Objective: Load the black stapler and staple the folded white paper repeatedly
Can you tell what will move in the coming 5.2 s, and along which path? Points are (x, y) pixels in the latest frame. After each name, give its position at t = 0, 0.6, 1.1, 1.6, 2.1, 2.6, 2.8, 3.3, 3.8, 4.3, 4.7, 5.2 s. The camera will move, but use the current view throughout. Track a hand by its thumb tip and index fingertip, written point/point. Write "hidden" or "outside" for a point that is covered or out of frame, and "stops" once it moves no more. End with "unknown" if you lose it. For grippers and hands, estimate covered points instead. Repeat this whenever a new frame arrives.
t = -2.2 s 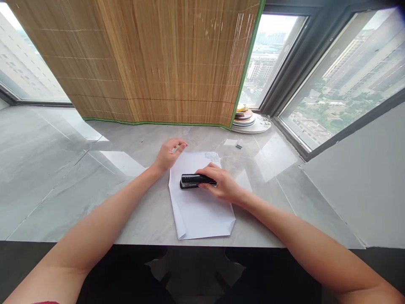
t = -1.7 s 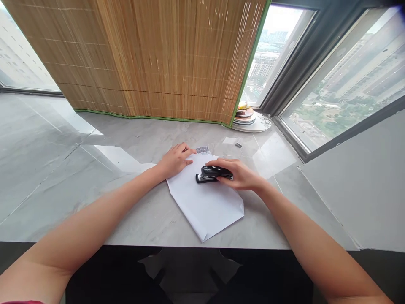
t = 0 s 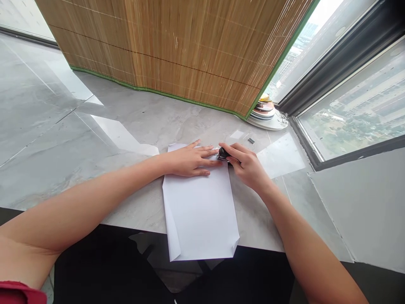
black stapler: (223, 154) (222, 155) (221, 155) (242, 151) (234, 155) (207, 175) (210, 176) (224, 168) (257, 173) (257, 173) (257, 173) (243, 167)
folded white paper: (200, 203) (200, 203) (201, 203) (198, 204) (201, 206) (203, 205) (203, 205) (219, 195) (249, 195) (249, 195) (249, 195) (234, 188)
left hand: (209, 174)/(222, 168) (210, 175)/(223, 168) (209, 174)/(223, 168) (208, 174)/(220, 162) (205, 156)/(214, 148) (186, 125)/(190, 131) (181, 121)/(182, 126) (177, 117)/(177, 120) (176, 116)/(177, 120) (172, 110)/(170, 113) (115, 80)/(114, 95) (73, 73)/(88, 94)
right hand: (231, 156)/(216, 145) (230, 157)/(215, 144) (228, 162)/(212, 152) (244, 156)/(238, 141) (229, 156)/(234, 151) (209, 168)/(213, 167) (233, 152)/(226, 158) (229, 180)/(220, 165) (285, 156)/(288, 167) (281, 158)/(282, 169) (271, 150)/(268, 148) (227, 145)/(229, 134)

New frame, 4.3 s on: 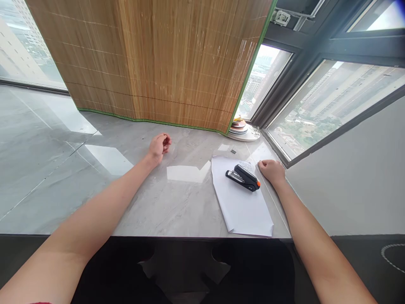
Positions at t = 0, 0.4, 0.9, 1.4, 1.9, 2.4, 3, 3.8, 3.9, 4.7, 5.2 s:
black stapler: (244, 178) (244, 178) (232, 174) (168, 167) (163, 167) (163, 167) (163, 167) (176, 169) (187, 169) (196, 168) (198, 167)
folded white paper: (240, 198) (240, 198) (227, 193) (162, 190) (155, 190) (155, 190) (155, 190) (172, 193) (184, 192) (195, 187) (196, 186)
left hand: (168, 136)/(167, 138) (124, 119)/(122, 130) (93, 118)/(103, 131) (86, 117)/(99, 132) (102, 119)/(107, 132) (112, 120)/(112, 131) (114, 120)/(114, 131) (124, 121)/(121, 132) (125, 122)/(122, 132) (184, 159)/(187, 162) (184, 158)/(187, 161)
right hand: (260, 163)/(263, 171) (250, 157)/(248, 156) (216, 157)/(216, 148) (159, 151)/(161, 141) (191, 147)/(194, 151) (217, 154)/(223, 160) (213, 159)/(218, 163) (182, 176)/(186, 172) (192, 176)/(198, 173) (199, 174)/(205, 171) (201, 172)/(204, 170)

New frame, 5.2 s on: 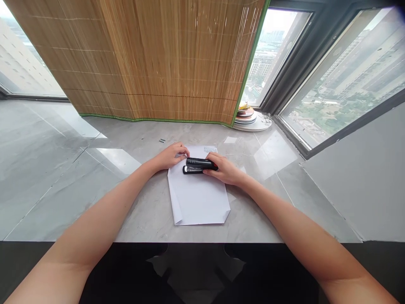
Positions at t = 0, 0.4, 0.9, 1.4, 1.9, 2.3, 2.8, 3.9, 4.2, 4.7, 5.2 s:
black stapler: (200, 165) (201, 166) (200, 166) (199, 165) (205, 154) (202, 154) (199, 175) (199, 176) (199, 176) (199, 176) (195, 175)
small strip of staples: hidden hidden hidden hidden hidden hidden (185, 151) (200, 160) (217, 141) (238, 144) (238, 144)
left hand: (185, 157)/(189, 159) (185, 157)/(188, 158) (180, 154)/(186, 153) (179, 153)/(184, 152) (179, 136)/(185, 143) (183, 144)/(190, 147) (190, 143)/(191, 145) (200, 163)/(201, 158) (178, 142)/(181, 136) (163, 145)/(165, 146) (182, 141)/(184, 143)
right hand: (204, 170)/(208, 168) (218, 160)/(214, 162) (220, 165)/(228, 167) (207, 164)/(207, 161) (211, 159)/(203, 156) (207, 161)/(199, 161) (201, 178)/(198, 172) (202, 162)/(199, 160) (221, 146)/(219, 147) (241, 144)/(239, 145) (195, 180)/(191, 171)

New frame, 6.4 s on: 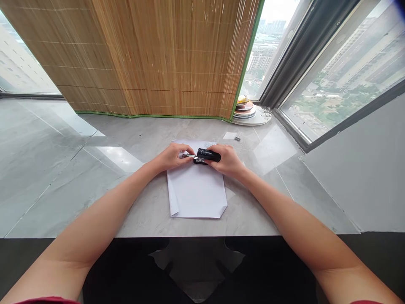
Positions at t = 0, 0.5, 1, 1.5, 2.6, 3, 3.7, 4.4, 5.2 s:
black stapler: (207, 156) (215, 153) (208, 157) (234, 146) (220, 152) (219, 152) (218, 152) (215, 153) (231, 139)
folded white paper: (196, 182) (196, 182) (196, 182) (193, 184) (202, 195) stops
small strip of staples: (184, 155) (195, 154) hidden hidden hidden hidden hidden hidden hidden
left hand: (193, 158)/(194, 157) (193, 158)/(192, 155) (198, 160)/(196, 151) (191, 157)/(193, 149) (200, 172)/(215, 163) (200, 172)/(215, 163) (200, 173)/(216, 163) (199, 172)/(214, 163) (200, 162)/(207, 155)
right hand: (206, 160)/(206, 157) (213, 158)/(213, 153) (204, 161)/(206, 155) (232, 149)/(232, 146) (213, 149)/(208, 146) (213, 150)/(207, 148) (211, 151)/(207, 151) (210, 154)/(207, 155) (225, 142)/(232, 142)

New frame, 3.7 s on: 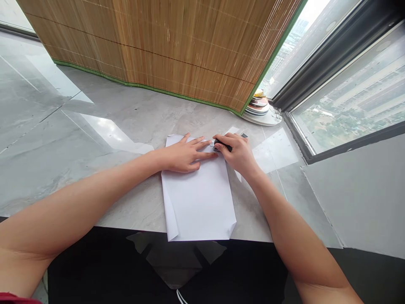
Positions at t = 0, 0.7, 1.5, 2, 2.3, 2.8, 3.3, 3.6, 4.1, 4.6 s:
black stapler: (221, 146) (217, 146) (238, 134) (196, 159) (199, 161) (196, 159) (246, 161) (247, 164) (247, 164) (226, 161)
folded white paper: (198, 188) (197, 188) (197, 191) (199, 192) (199, 192) (198, 192) (243, 188) (244, 188) (244, 188) (226, 186)
left hand: (199, 165)/(218, 157) (198, 164)/(216, 156) (202, 153)/(210, 147) (175, 111)/(172, 130) (167, 106)/(162, 122) (166, 108)/(160, 120) (167, 108)/(161, 121) (166, 107)/(160, 121) (153, 99)/(145, 111) (31, 56)/(58, 94)
right hand: (217, 143)/(211, 142) (214, 146)/(210, 147) (234, 135)/(241, 137) (202, 156)/(207, 157) (233, 134)/(236, 145) (200, 168)/(192, 150) (247, 171)/(244, 153) (278, 144)/(285, 156) (269, 145)/(268, 152) (220, 139)/(220, 129)

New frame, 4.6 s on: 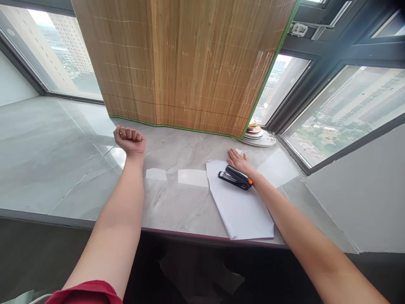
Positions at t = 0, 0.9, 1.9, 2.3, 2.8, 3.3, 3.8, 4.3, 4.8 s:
black stapler: (236, 177) (174, 166) (174, 166) (171, 166) (219, 168) (218, 171) (216, 172) (217, 172) (214, 171)
folded white paper: (239, 200) (170, 190) (170, 190) (170, 190) (218, 190) (222, 192) (219, 190) stops
left hand: (120, 121)/(124, 138) (110, 121)/(118, 137) (124, 127)/(127, 137) (130, 127)/(130, 137) (159, 125)/(155, 138) (206, 160)/(208, 162) (204, 159)/(206, 161) (201, 156)/(204, 160) (198, 154)/(202, 158)
right hand: (228, 159)/(227, 152) (181, 150)/(178, 143) (233, 159)/(238, 167) (172, 176)/(175, 167) (221, 175)/(222, 170) (224, 175)/(222, 169) (224, 174)/(220, 166) (234, 170)/(239, 179) (219, 176)/(216, 167)

